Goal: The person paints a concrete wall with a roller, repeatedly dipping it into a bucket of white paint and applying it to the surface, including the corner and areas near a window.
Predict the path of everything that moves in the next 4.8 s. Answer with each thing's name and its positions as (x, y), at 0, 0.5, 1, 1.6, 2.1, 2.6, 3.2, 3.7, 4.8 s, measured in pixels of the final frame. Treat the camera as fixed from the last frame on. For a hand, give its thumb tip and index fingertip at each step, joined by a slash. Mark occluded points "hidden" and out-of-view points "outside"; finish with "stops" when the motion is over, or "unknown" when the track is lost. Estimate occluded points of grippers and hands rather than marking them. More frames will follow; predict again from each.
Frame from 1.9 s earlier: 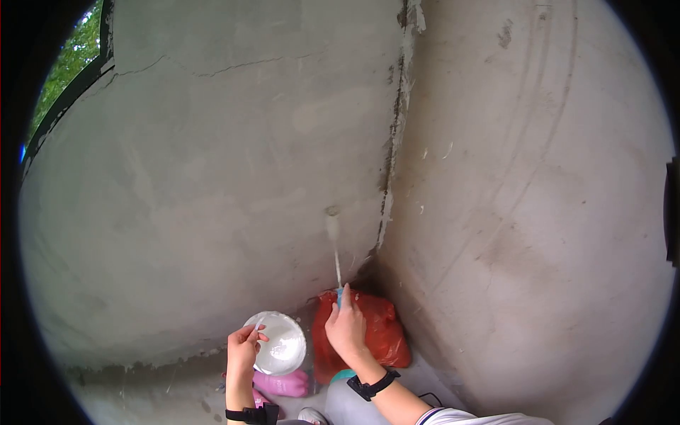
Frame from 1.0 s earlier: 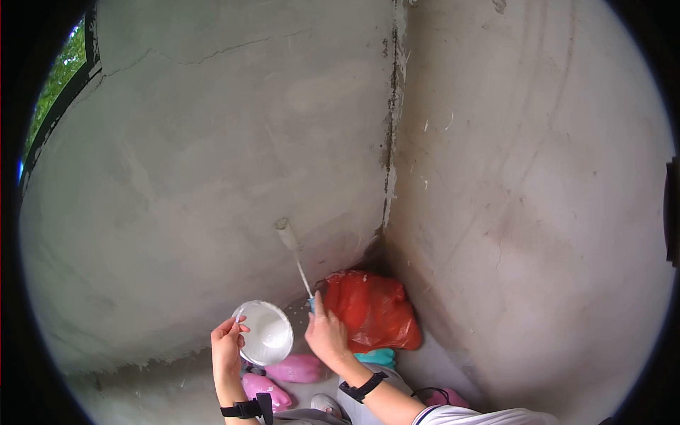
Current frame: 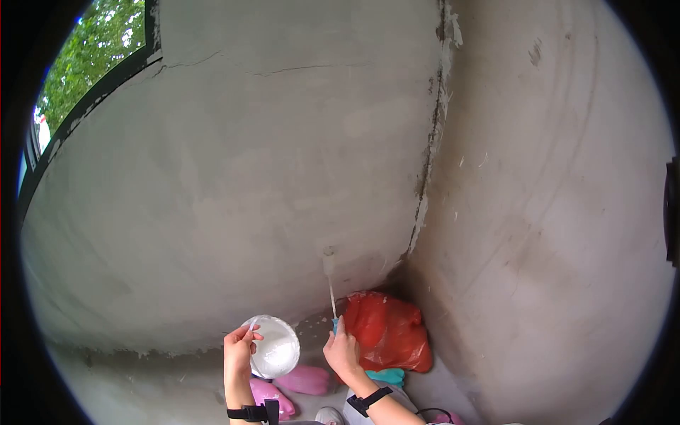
small white paint bucket: (269, 346) (271, 348) (269, 347) (258, 352) (267, 347) (254, 349) (268, 344) (262, 347) (265, 343)
paint roller with blue handle: (331, 293) (401, 271) (362, 291) (366, 294) (390, 283) (302, 317) (380, 298) (369, 295) (395, 286)
left hand: (251, 331)/(259, 327) (251, 330)/(259, 328) (249, 336)/(256, 332) (237, 339)/(244, 334) (241, 336)/(249, 331) (232, 338)/(239, 335) (243, 336)/(250, 331) stops
right hand: (334, 332)/(346, 316) (390, 300)/(397, 296) (357, 323)/(364, 316) (365, 325)/(371, 316) (380, 312)/(387, 306) (305, 348)/(312, 338) (374, 317)/(377, 319) (364, 314)/(364, 317) (407, 309)/(402, 307)

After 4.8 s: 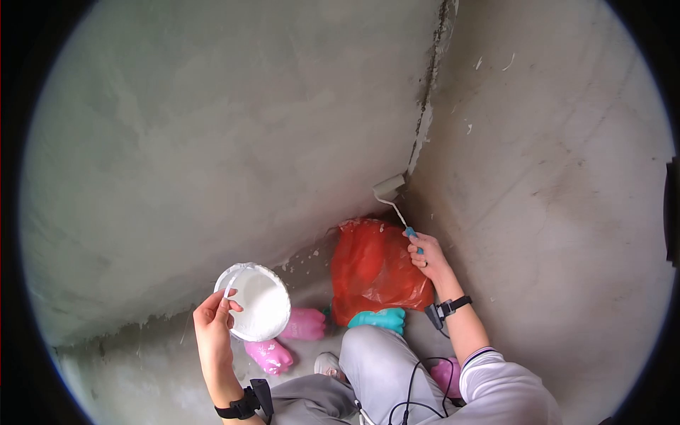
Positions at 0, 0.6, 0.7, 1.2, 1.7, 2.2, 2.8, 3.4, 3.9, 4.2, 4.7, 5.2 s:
small white paint bucket: (253, 302) (264, 300) (266, 295) (266, 309) (258, 304) (264, 298) (248, 304) (249, 299) (232, 315) (204, 338) (224, 347) (227, 336)
paint roller with blue handle: (397, 210) (395, 222) (392, 222) (402, 202) (393, 215) (389, 211) (386, 227) (416, 167) (386, 158) (351, 237) (343, 204) (310, 169)
left hand: (227, 299)/(236, 292) (236, 294)/(246, 289) (238, 295)/(247, 289) (230, 299)/(240, 294) (239, 296)/(247, 290) (245, 294)/(255, 292) (233, 297)/(244, 293) (234, 291)/(243, 287) (209, 302)/(218, 298) (189, 338)/(195, 331) (189, 337)/(195, 332) (198, 324)/(206, 321)
right hand: (413, 238)/(407, 235) (408, 235)/(404, 238) (403, 234)/(400, 237) (411, 225)/(411, 228) (395, 239)/(397, 242) (412, 221)/(400, 224) (403, 231)/(396, 235) (453, 192)/(436, 193) (416, 203)/(402, 198) (365, 260)/(359, 259) (361, 241)/(351, 246) (323, 217)/(320, 237)

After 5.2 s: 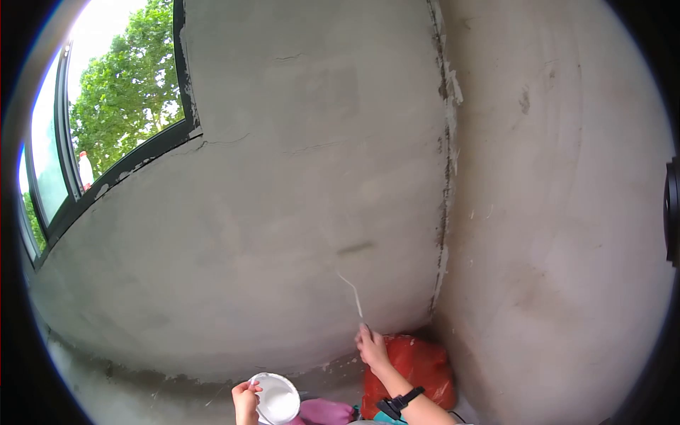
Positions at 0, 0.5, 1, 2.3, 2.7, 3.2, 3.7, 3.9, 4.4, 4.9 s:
small white paint bucket: (273, 398) (268, 409) (271, 400) (282, 395) (292, 393) (281, 401) (282, 397) (281, 397) (285, 394) (287, 391)
paint roller with blue handle: (356, 295) (360, 357) (326, 291) (401, 288) (393, 281) (395, 340) (408, 299) (411, 249) (409, 316) (408, 305)
left hand: (252, 384)/(258, 384) (246, 396)/(249, 397) (253, 388)/(260, 387) (258, 383)/(265, 382) (267, 381)/(274, 380) (259, 388)/(265, 387) (258, 386)/(264, 384) (260, 383)/(267, 381) (259, 384)/(266, 383) (264, 382)/(271, 380)
right hand: (362, 327)/(359, 340) (367, 372)/(365, 388) (338, 320)/(343, 331) (415, 311)/(414, 331) (402, 310)/(399, 328) (403, 356)/(403, 372) (417, 320)/(414, 338) (424, 278)/(423, 299) (418, 335)/(415, 351) (418, 329)/(415, 345)

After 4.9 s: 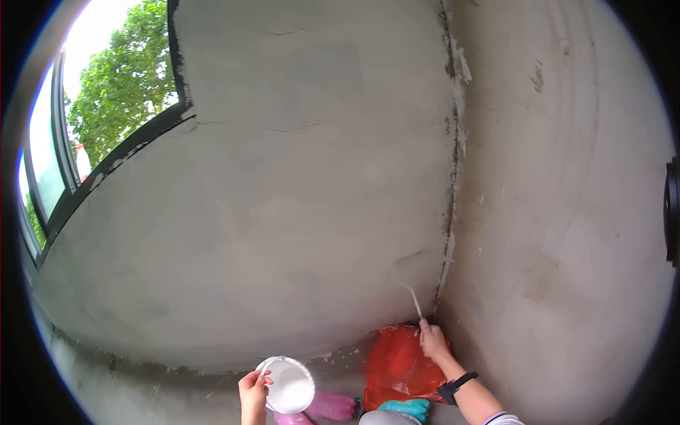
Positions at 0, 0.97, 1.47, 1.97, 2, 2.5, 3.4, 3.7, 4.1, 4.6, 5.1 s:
small white paint bucket: (286, 385) (289, 362) (228, 330) (59, 104) (60, 101) hidden (38, 195) hidden hidden hidden hidden
paint roller with blue handle: (413, 294) (410, 350) (419, 325) hidden hidden hidden hidden hidden hidden hidden (154, 422)
left hand: (262, 375)/(269, 373) (282, 351)/(284, 347) unknown
right hand: (423, 320)/(420, 337) (422, 368)/(425, 380) unknown

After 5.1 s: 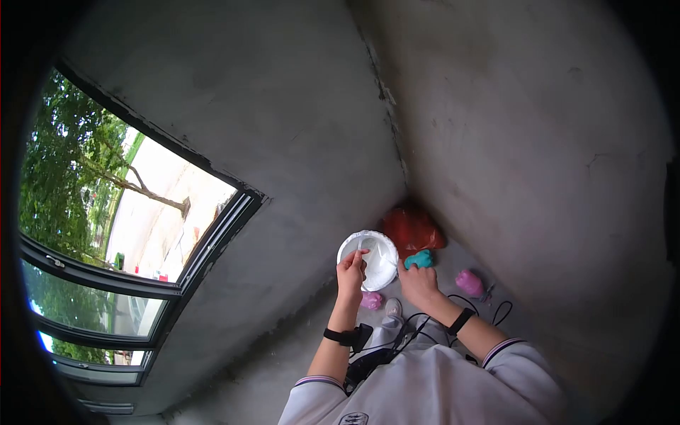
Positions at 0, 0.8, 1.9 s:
small white paint bucket: (368, 260) (369, 282) (274, 249)
paint roller with blue handle: (389, 262) (375, 275) (314, 263)
left hand: (359, 251)/(368, 251) (364, 259)/(371, 256) (268, 240)/(274, 230)
right hand: (401, 279)/(405, 270) (387, 272)/(390, 273) (327, 263)/(332, 275)

